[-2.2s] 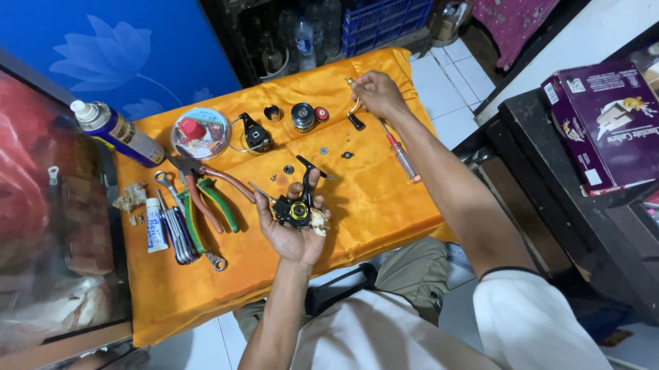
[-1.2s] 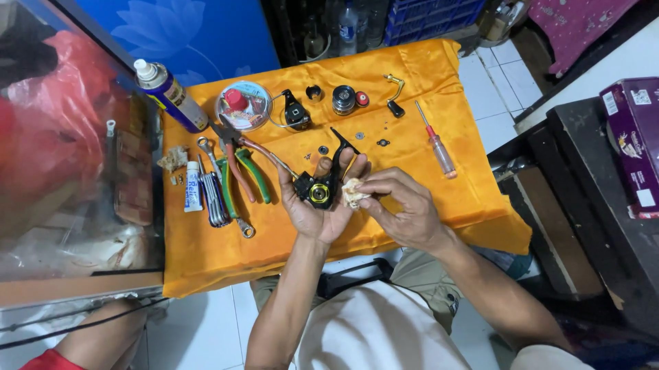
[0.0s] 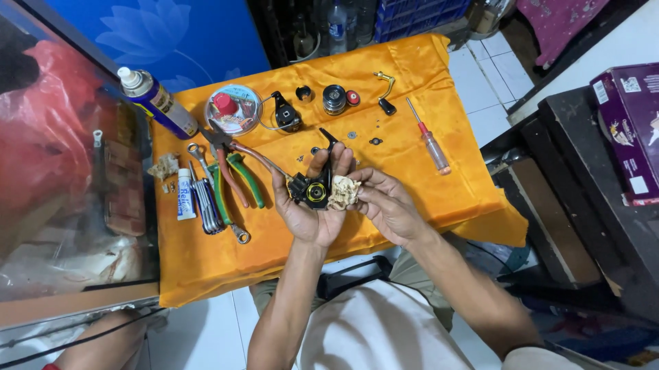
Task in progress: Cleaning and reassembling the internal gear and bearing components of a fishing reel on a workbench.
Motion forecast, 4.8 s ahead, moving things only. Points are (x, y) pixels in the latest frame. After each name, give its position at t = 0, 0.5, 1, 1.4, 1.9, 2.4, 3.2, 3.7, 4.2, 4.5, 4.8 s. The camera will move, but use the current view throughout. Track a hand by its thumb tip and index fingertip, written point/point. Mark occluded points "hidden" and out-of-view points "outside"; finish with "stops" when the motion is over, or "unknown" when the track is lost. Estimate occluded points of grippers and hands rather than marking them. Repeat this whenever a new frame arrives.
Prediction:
small crumpled stained tissue: (344, 192) (336, 195) (327, 195) (341, 195) (319, 196) (331, 201) (338, 201) (336, 206) (355, 189) (354, 192) (346, 201)
left hand: (272, 174)/(324, 151) (277, 175)/(329, 153) (284, 181)/(329, 156) (273, 170)/(325, 146) (280, 172)/(333, 150) (289, 182)/(325, 154) (278, 169)/(326, 146) (292, 173)/(336, 153) (287, 173)/(331, 146) (277, 172)/(319, 145) (280, 169)/(315, 144)
right hand: (357, 190)/(349, 177) (344, 205)/(344, 188) (327, 199)/(324, 191) (345, 191)/(343, 184) (331, 203)/(318, 201) (331, 198)/(324, 194) (338, 206)/(336, 195) (334, 208)/(329, 198) (354, 193)/(356, 184) (356, 196)/(358, 183) (347, 202)/(341, 193)

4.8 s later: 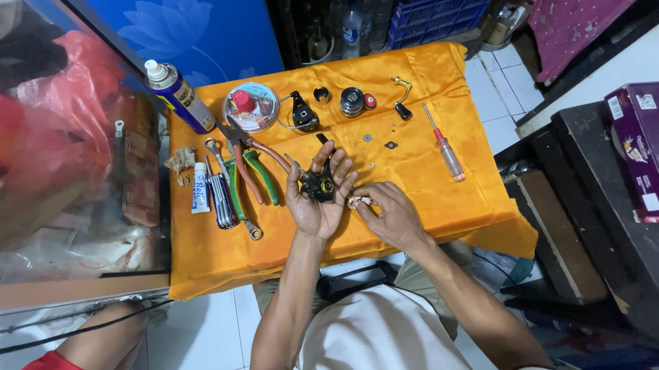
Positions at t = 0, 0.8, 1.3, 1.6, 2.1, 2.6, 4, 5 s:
black fishing reel body: (319, 186) (330, 192) (325, 191) (317, 192) (308, 193) (307, 199) (329, 199) (326, 192)
blue lubricant spray can: (182, 99) (182, 99) (182, 99) (182, 99) (182, 99) (159, 44) (368, 235) (368, 231)
left hand: (295, 166)/(331, 144) (302, 168)/(345, 151) (303, 165)/(344, 152) (298, 171)/(327, 157) (293, 184)/(302, 170) (292, 194)/(311, 178) (319, 195)/(332, 173) (304, 181)/(330, 152)
right hand: (359, 202)/(353, 194) (334, 183)/(331, 177) (327, 187)/(331, 177) (297, 131)/(293, 110) (162, 122)/(163, 36) (142, 43)/(141, 4) (339, 227)/(339, 187) (339, 221)/(343, 183)

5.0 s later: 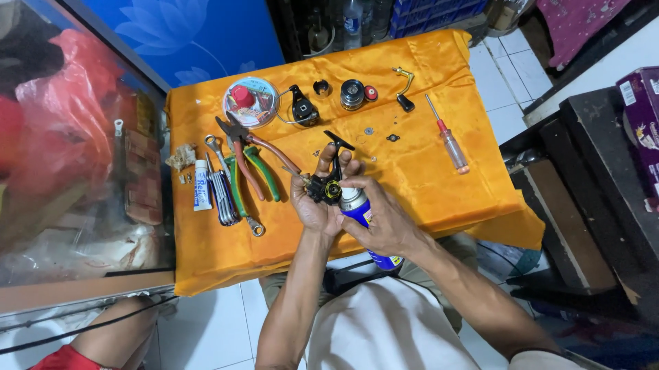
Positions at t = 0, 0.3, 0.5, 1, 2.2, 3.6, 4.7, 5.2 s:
black fishing reel body: (326, 188) (327, 188) (324, 186) (333, 166) (319, 172) (324, 185) (334, 192) (336, 194)
blue lubricant spray can: (369, 227) (369, 227) (371, 224) (372, 216) (371, 221) (385, 207) (373, 220) (290, 96)
left hand: (304, 177)/(329, 147) (305, 178)/(330, 145) (305, 176)/(324, 144) (292, 184)/(300, 145) (299, 155)/(314, 148) (293, 166)/(347, 151) (326, 183)/(355, 154) (334, 183)/(353, 160)
right hand: (339, 217)/(342, 179) (341, 219)/(342, 178) (346, 213)/(350, 174) (348, 211)/(346, 174) (341, 212)/(344, 173) (363, 206)/(373, 160) (346, 212)/(341, 172) (259, 97)/(246, 22)

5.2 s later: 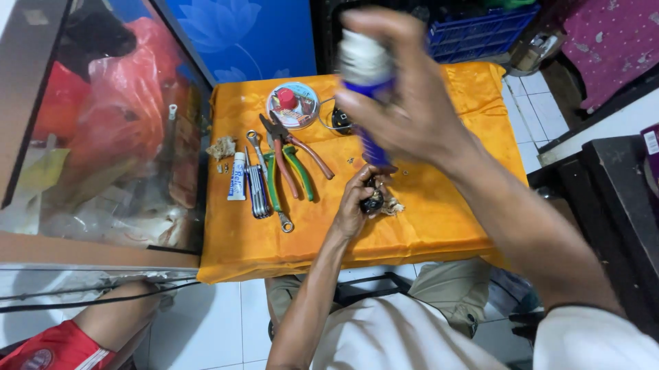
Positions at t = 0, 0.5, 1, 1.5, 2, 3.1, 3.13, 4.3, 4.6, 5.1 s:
black fishing reel body: (372, 200) (365, 203) (361, 201) (364, 192) (380, 203) (391, 189) (391, 190) (391, 197) stops
blue lubricant spray can: (369, 98) (215, 96) (219, 95) (227, 97) stops
left hand: (372, 189)/(391, 170) (361, 192)/(365, 191) (354, 192)/(362, 185) (359, 186)/(377, 161) (375, 183)/(391, 161) (387, 186)/(396, 142) (388, 187)/(397, 142) (388, 194)/(399, 148) stops
right hand: (340, 95)/(353, 27) (201, 106)/(189, 70) (199, 118)/(199, 55) (366, 199)/(366, 195) (395, 193)/(389, 189) (418, 188)/(414, 184) (418, 188)/(413, 184) (407, 197)/(408, 188) (409, 195)/(405, 187) (404, 192)/(407, 187)

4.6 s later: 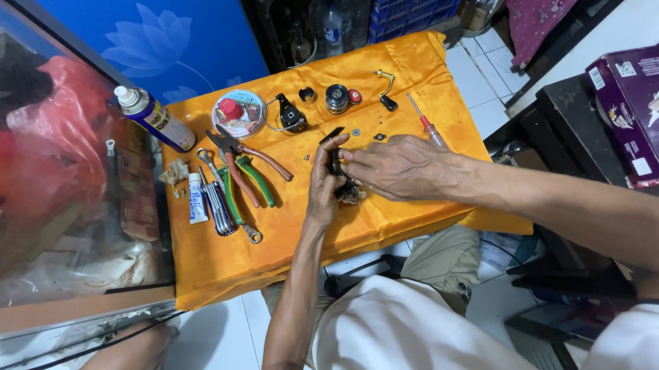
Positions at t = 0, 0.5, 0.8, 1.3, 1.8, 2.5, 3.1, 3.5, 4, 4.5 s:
black fishing reel body: (343, 183) (342, 185) (343, 186) (342, 186) (344, 186) (342, 186) (342, 185) (336, 184) (329, 183) (323, 190)
crumpled brownish tissue: (174, 172) (174, 172) (174, 172) (174, 172) (174, 172) (174, 172) (174, 172) (174, 172) (164, 156) (220, 279)
left hand: (340, 180)/(342, 133) (339, 181)/(342, 137) (341, 180)/(342, 137) (341, 179)/(342, 136) (342, 180)/(345, 136) (339, 180)/(341, 135) (337, 178)/(337, 134) (323, 177)/(321, 137) (292, 176)/(289, 139) (311, 185)/(315, 150)
right hand: (359, 179)/(356, 171) (356, 177)/(360, 170) (358, 182)/(362, 174) (358, 179)/(362, 169) (357, 179)/(358, 171) (359, 183)/(358, 172) (354, 178)/(362, 170) (266, 189)/(278, 167) (167, 162)/(179, 163) (260, 269)/(217, 278)

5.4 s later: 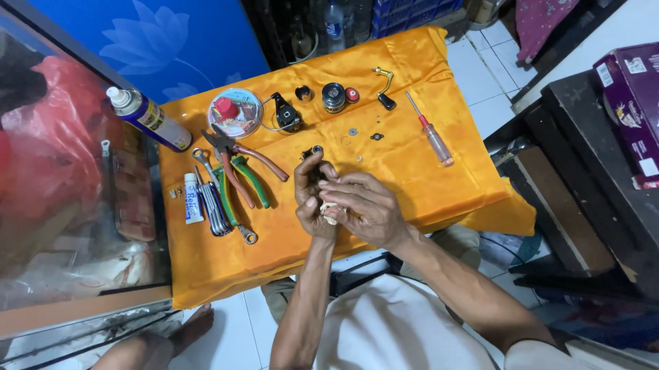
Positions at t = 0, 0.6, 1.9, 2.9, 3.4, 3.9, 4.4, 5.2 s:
black fishing reel body: (319, 187) (317, 202) (330, 204) (321, 208) (321, 194) (326, 187) (330, 187) (329, 180)
crumpled brownish tissue: (331, 211) (338, 218) (360, 197) (337, 209) (343, 208) (347, 190) (345, 178) (339, 175)
left hand: (313, 202)/(318, 154) (297, 208)/(305, 158) (289, 216)/(329, 158) (270, 212)/(318, 157) (266, 195)/(293, 146) (289, 222)/(284, 154) (293, 233)/(299, 147) (284, 210)/(299, 136)
right hand: (323, 208)/(318, 196) (343, 226)/(343, 216) (364, 193)/(360, 181) (354, 210)/(336, 206) (355, 207)/(344, 196) (349, 194)/(351, 172) (350, 184)/(345, 170) (341, 178)/(342, 172)

